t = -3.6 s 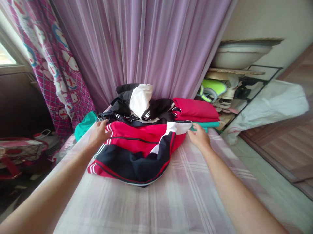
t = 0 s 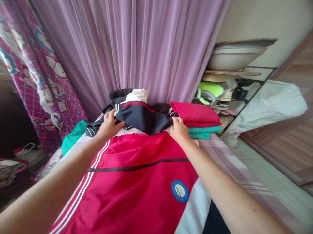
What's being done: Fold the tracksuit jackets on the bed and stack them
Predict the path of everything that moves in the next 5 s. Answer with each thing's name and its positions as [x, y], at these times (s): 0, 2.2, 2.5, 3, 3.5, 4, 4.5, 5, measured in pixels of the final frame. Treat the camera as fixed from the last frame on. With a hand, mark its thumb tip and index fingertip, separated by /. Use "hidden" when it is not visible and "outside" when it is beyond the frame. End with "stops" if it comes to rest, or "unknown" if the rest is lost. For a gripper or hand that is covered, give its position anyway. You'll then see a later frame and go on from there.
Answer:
red, white and navy tracksuit jacket: [147, 182] [149, 188] [155, 186] [160, 187] [152, 190] [147, 193] [150, 195] [154, 202]
left hand: [123, 122]/[115, 113] [78, 168]/[84, 167] [88, 169]/[89, 168] [95, 173]/[95, 171] [104, 164]/[105, 155] [124, 162]/[121, 151] [114, 175]/[115, 164] [112, 197]/[116, 188]
right hand: [171, 128]/[170, 120] [199, 159]/[204, 164] [209, 159]/[213, 161] [212, 158]/[211, 155] [175, 159]/[175, 154] [152, 159]/[153, 150] [180, 187]/[177, 172] outside

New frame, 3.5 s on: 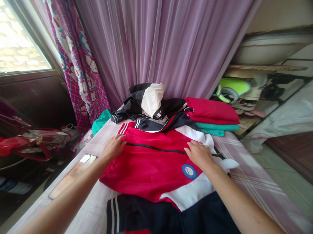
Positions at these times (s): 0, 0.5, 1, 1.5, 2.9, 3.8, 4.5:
left hand: [125, 142]/[126, 136] [140, 144]/[137, 135] [132, 151]/[133, 144] [131, 164]/[134, 161] [131, 165]/[132, 158] stops
right hand: [185, 147]/[185, 144] [163, 145]/[164, 138] [186, 170]/[185, 158] [160, 216]/[161, 212] [219, 185]/[215, 183] unknown

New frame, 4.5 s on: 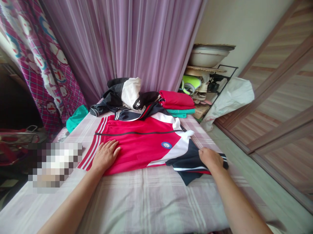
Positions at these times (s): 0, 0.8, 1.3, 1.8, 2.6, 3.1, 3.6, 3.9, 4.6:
left hand: [119, 148]/[119, 142] [102, 144]/[103, 140] [93, 150]/[92, 152] [98, 148]/[95, 152] [100, 131]/[99, 140] [108, 126]/[106, 131] [102, 123]/[100, 126] [103, 127]/[100, 131] [114, 125]/[113, 122]
right hand: [197, 149]/[197, 152] [174, 143]/[172, 136] [174, 143]/[172, 137] [174, 143]/[172, 137] [174, 122]/[178, 123] [182, 124]/[184, 126] [144, 115]/[144, 113] [156, 110]/[156, 111] [150, 126]/[148, 122]

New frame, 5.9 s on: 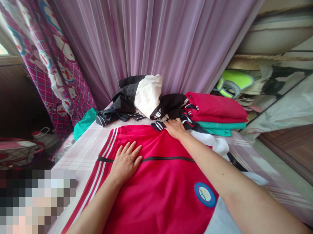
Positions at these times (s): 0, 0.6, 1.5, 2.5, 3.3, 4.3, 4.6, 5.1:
red, white and navy tracksuit jacket: [161, 179] [160, 178] [161, 177] [163, 176] [161, 179] [167, 179] [166, 180] [172, 187]
left hand: [141, 156]/[142, 145] [141, 156]/[142, 146] [141, 156]/[142, 146] [141, 157]/[142, 147] [138, 153]/[137, 144] [106, 154]/[102, 157] [112, 154]/[103, 159] [109, 163]/[105, 154]
right hand: [165, 128]/[164, 124] [156, 136]/[152, 131] [149, 123]/[146, 113] [140, 128]/[139, 125] [147, 147]/[145, 138] [229, 163]/[231, 154] [232, 163]/[239, 166] [238, 177]/[234, 170]

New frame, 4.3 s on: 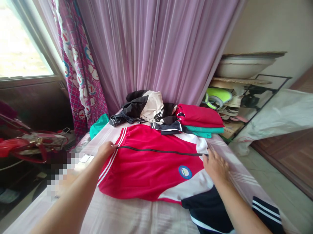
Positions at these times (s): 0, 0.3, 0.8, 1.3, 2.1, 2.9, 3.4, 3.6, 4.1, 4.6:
red, white and navy tracksuit jacket: [159, 164] [158, 165] [161, 166] [160, 169] [160, 177] [162, 172] [163, 172] [161, 172] [157, 172] [163, 173]
left hand: [117, 145]/[114, 147] [121, 144]/[114, 148] [120, 148]/[118, 143] [135, 203]/[140, 189] [112, 198]/[114, 196] [133, 189]/[133, 171] [157, 167]/[155, 157] [140, 166]/[139, 156] [129, 162]/[129, 153] [147, 159]/[145, 151]
right hand: [204, 154]/[207, 150] [206, 155]/[214, 159] [207, 162]/[206, 158] [190, 209]/[183, 205] [195, 218]/[193, 216] [180, 171]/[179, 160] [199, 172]/[198, 162] [200, 173]/[199, 162] [166, 160]/[165, 150] [192, 160]/[191, 152]

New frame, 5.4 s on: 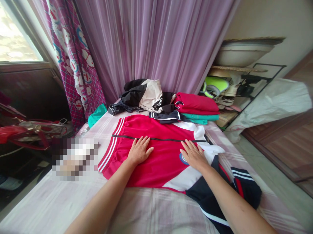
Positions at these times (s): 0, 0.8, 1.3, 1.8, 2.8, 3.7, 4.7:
left hand: [153, 148]/[151, 138] [135, 153]/[134, 143] [120, 143]/[121, 138] [117, 142]/[112, 144] [136, 149]/[135, 140] [147, 167]/[148, 163] [129, 176]/[131, 174]
right hand: [182, 150]/[182, 142] [176, 145]/[177, 138] [170, 155]/[169, 146] [170, 155]/[169, 146] [168, 155]/[168, 145] [192, 165]/[189, 154] [179, 194]/[178, 196]

